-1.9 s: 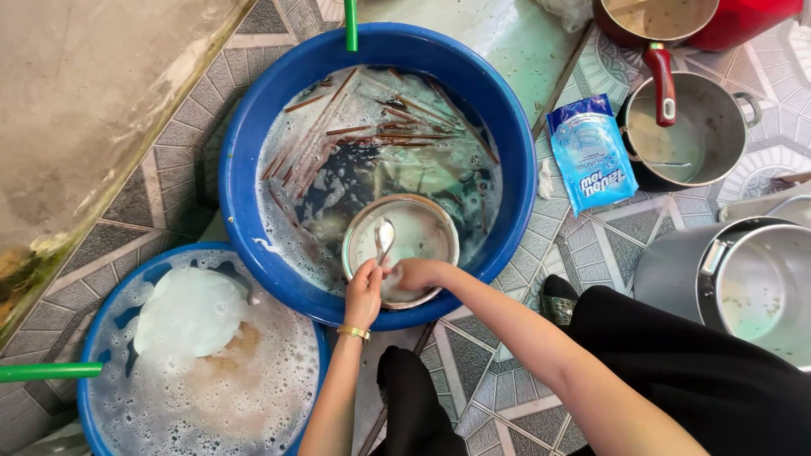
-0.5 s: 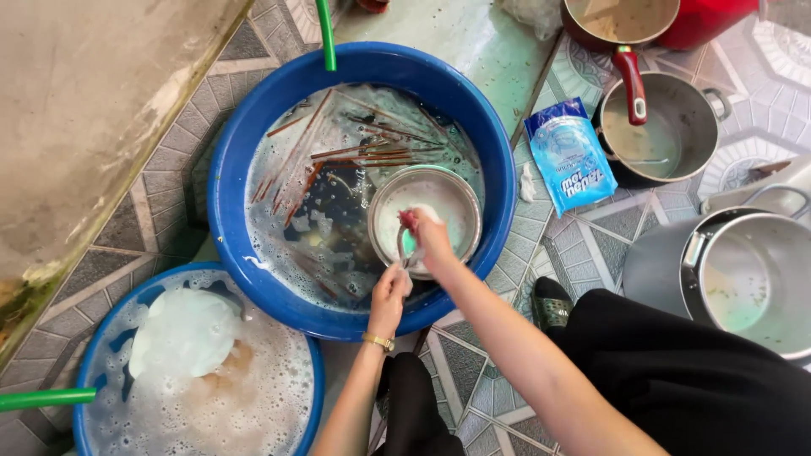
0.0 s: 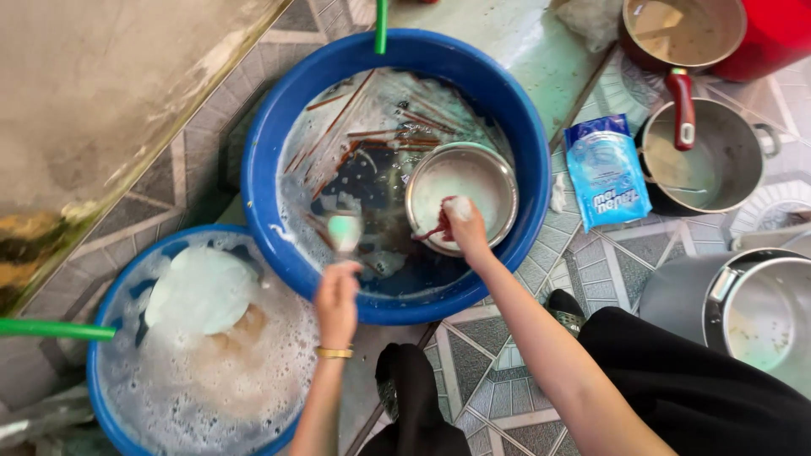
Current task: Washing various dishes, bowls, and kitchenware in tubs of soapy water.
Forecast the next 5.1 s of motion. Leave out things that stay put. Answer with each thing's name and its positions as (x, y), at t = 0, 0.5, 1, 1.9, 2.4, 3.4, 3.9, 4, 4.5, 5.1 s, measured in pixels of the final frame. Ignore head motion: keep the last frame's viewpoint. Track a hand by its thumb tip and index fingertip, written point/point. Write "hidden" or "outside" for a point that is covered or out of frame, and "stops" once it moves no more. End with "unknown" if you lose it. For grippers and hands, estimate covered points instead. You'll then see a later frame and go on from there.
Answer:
small steel spoon: (343, 236) (223, 277) stops
steel bowl: (461, 199) (461, 199) (422, 219) (424, 221) (427, 215) (432, 200) stops
red mesh scrubber: (447, 219) (428, 243) (433, 242) (421, 247) (422, 233) (447, 202) (438, 211) (437, 210) stops
left hand: (348, 271)/(357, 269) (256, 290)/(233, 274) (365, 217)/(360, 212) (337, 191)/(333, 197) (331, 179)/(318, 185) (432, 248)/(422, 238) (403, 200)/(405, 189) (403, 197)/(403, 182) (409, 216)/(405, 197) (405, 216)/(400, 210)
right hand: (447, 202)/(443, 208) (432, 244)/(437, 231) (434, 246)/(441, 232) (422, 251)/(427, 239) (418, 242)/(423, 228) (433, 213)/(443, 199) (431, 218)/(431, 204) (430, 220)/(429, 205) (429, 219)/(431, 207) (423, 221)/(425, 210)

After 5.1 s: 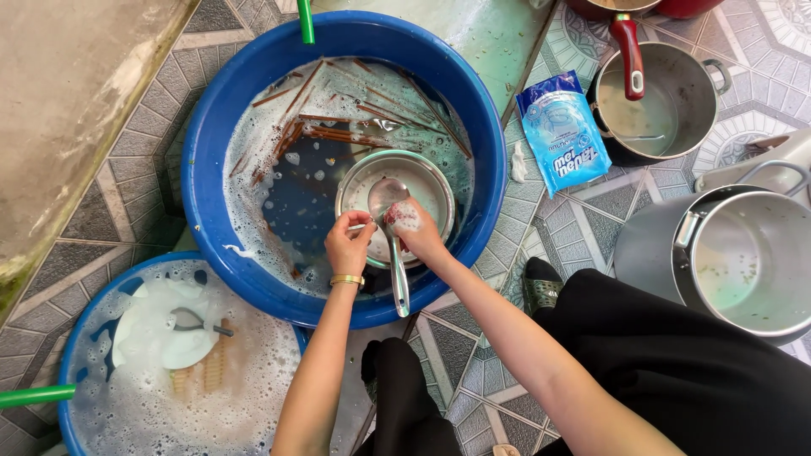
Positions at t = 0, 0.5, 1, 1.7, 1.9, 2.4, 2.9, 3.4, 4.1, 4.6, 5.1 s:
steel bowl: (395, 208) (395, 208) (395, 208) (397, 190) (400, 184) (405, 200) (384, 225) (352, 291) (432, 338) (437, 327) (428, 314)
red mesh scrubber: (399, 217) (392, 221) (399, 213) (413, 183) (412, 194) (415, 241) (415, 241) (415, 241) (415, 241) (415, 241) (419, 334)
large steel serving spoon: (390, 222) (395, 210) (394, 214) (371, 202) (362, 195) (375, 195) (344, 221) (296, 308) (394, 336) (396, 314) (382, 326)
left hand: (373, 222)/(367, 217) (386, 223)/(376, 206) (390, 228)/(386, 222) (362, 227)/(363, 230) (363, 222)/(361, 225) (380, 220)/(363, 223) (350, 266)/(318, 246) (301, 364)/(275, 322) (385, 372)/(369, 350) (389, 351)/(382, 336) (370, 373)/(361, 364)
right hand: (394, 225)/(394, 213) (389, 223)/(387, 213) (394, 223)/(392, 193) (413, 209)/(404, 183) (414, 211)/(406, 195) (432, 185)/(430, 169) (427, 192)/(424, 169) (429, 236)/(433, 222) (486, 313)/(481, 302) (488, 307)/(479, 289) (419, 328)/(410, 297)

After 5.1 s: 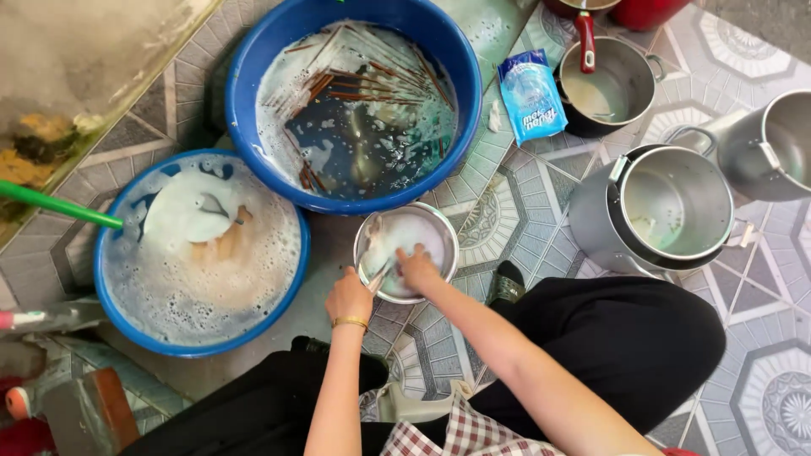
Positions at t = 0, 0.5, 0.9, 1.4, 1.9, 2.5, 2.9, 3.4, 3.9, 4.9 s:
red mesh scrubber: (404, 263) (410, 271) (424, 237) (419, 241) (412, 249) (410, 236) (429, 225) (418, 225) (426, 212) (397, 221)
large steel serving spoon: (375, 247) (397, 244) (400, 262) (403, 260) (403, 270) (406, 225) (430, 219) (417, 218) (409, 244) (389, 240)
left hand: (360, 282)/(354, 279) (397, 276)/(399, 276) (398, 282)/(398, 280) (391, 293)/(391, 289) (384, 285)/(384, 285) (394, 271)/(395, 270) (418, 282)/(421, 276) (410, 281)/(409, 281) (408, 275)/(413, 270) (395, 250)/(403, 265)
right hand: (405, 275)/(401, 250) (407, 256)/(402, 253) (412, 233)/(427, 223) (413, 244)/(426, 220) (408, 268)/(409, 260) (407, 227)/(409, 223) (417, 218)/(418, 218) (402, 228)/(410, 211) (413, 211)/(420, 202) (399, 208)/(383, 216)

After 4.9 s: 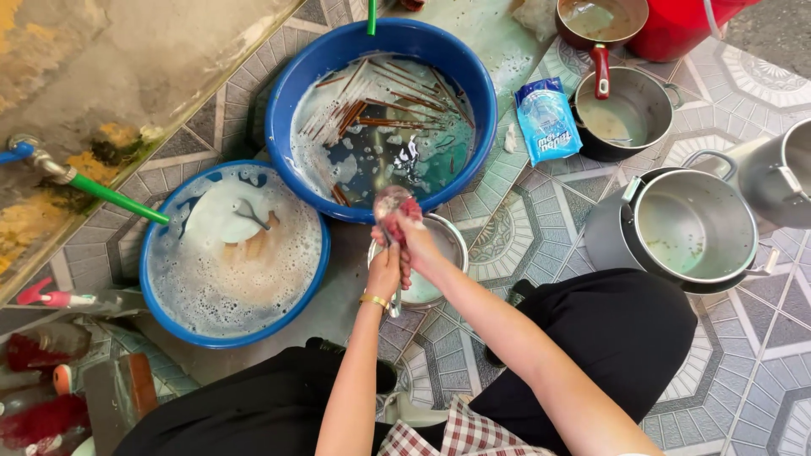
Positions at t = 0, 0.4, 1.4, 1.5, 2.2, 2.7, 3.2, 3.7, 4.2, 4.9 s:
red mesh scrubber: (402, 218) (376, 239) (426, 245) (429, 241) (408, 221) (405, 240) (442, 210) (403, 210) (395, 229) (401, 224)
large steel serving spoon: (392, 232) (360, 193) (271, 214) (271, 214) (271, 214) hidden hidden hidden hidden hidden
large steel serving spoon: hidden hidden (401, 261) (389, 253) (400, 226) (397, 232) (404, 231) (395, 224) (400, 265) (374, 207)
left hand: (400, 245)/(408, 260) (377, 254)/(385, 253) (402, 269)/(398, 269) (392, 267)/(388, 264) (397, 257)/(400, 268) (402, 265)/(410, 269) (388, 255)/(397, 257) (406, 257)/(403, 242) (394, 255)/(414, 260) (380, 242)/(372, 229)
right hand: (406, 207)/(391, 215) (377, 235)/(377, 222) (426, 250)/(426, 231) (423, 244)/(426, 244) (396, 230)/(397, 207) (402, 232)/(400, 228) (440, 194)/(435, 197) (388, 218)/(396, 198) (388, 226)/(393, 212) (409, 205)/(386, 211)

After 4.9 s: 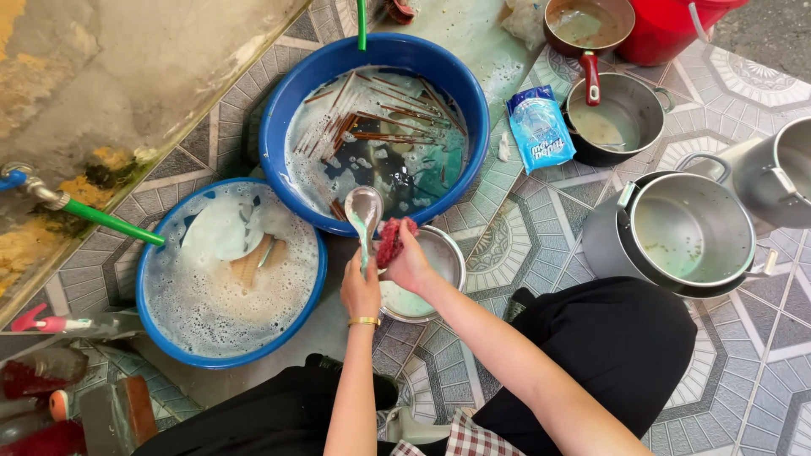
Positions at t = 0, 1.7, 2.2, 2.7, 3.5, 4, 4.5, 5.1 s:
red mesh scrubber: (392, 241) (406, 250) (430, 237) (417, 231) (418, 221) (418, 215) (435, 206) (419, 190)
large steel serving spoon: (364, 224) (275, 257) (278, 273) stops
steel ladle spoon: hidden hidden hidden hidden (416, 171) (388, 223) (407, 218) (401, 227)
left hand: (372, 260)/(363, 247) (296, 266)/(263, 273) (392, 211)/(395, 210) (377, 209)/(379, 202) (409, 184)/(422, 194) (386, 225)/(399, 242) (392, 231)/(403, 245) (398, 248)/(395, 247)
right hand: (398, 222)/(376, 228) (402, 247)/(398, 240) (428, 239)/(424, 228) (414, 231)/(413, 221) (419, 181)/(416, 173) (423, 200)/(415, 197) (442, 184)/(429, 181) (411, 195)/(414, 180)

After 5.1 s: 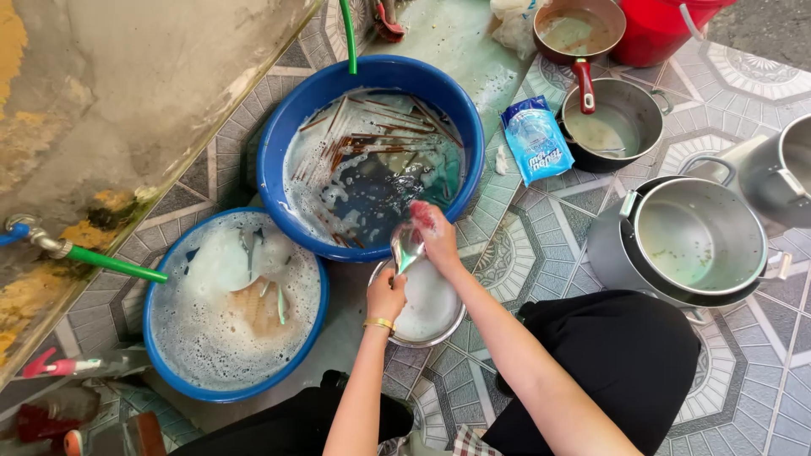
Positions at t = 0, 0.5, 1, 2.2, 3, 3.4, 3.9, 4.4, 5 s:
red mesh scrubber: (421, 215) (389, 243) (406, 231) (415, 247) (425, 237) (403, 273) (412, 266) (413, 271) (409, 263)
steel ladle spoon: (404, 253) (385, 238) (397, 226) (401, 254) (408, 261) (343, 256) (269, 275) hidden hidden
bunch of brown chopsticks: hidden hidden hidden hidden (344, 226) (344, 226) (344, 226) (354, 243) (363, 224)
left hand: (402, 275)/(399, 274) (391, 263)/(394, 259) (400, 265)/(400, 257) (412, 283)/(416, 290) (396, 283)/(397, 291) (352, 281)/(355, 281) (297, 281)/(280, 269) (339, 248)/(337, 243) (342, 230)/(342, 230)
right hand: (413, 221)/(415, 205) (387, 242)/(383, 237) (405, 227)/(404, 218) (410, 250)/(426, 216) (407, 246)/(410, 242) (393, 266)/(393, 261) (403, 259)/(405, 256) (405, 268)/(404, 263) (401, 259)/(399, 255)

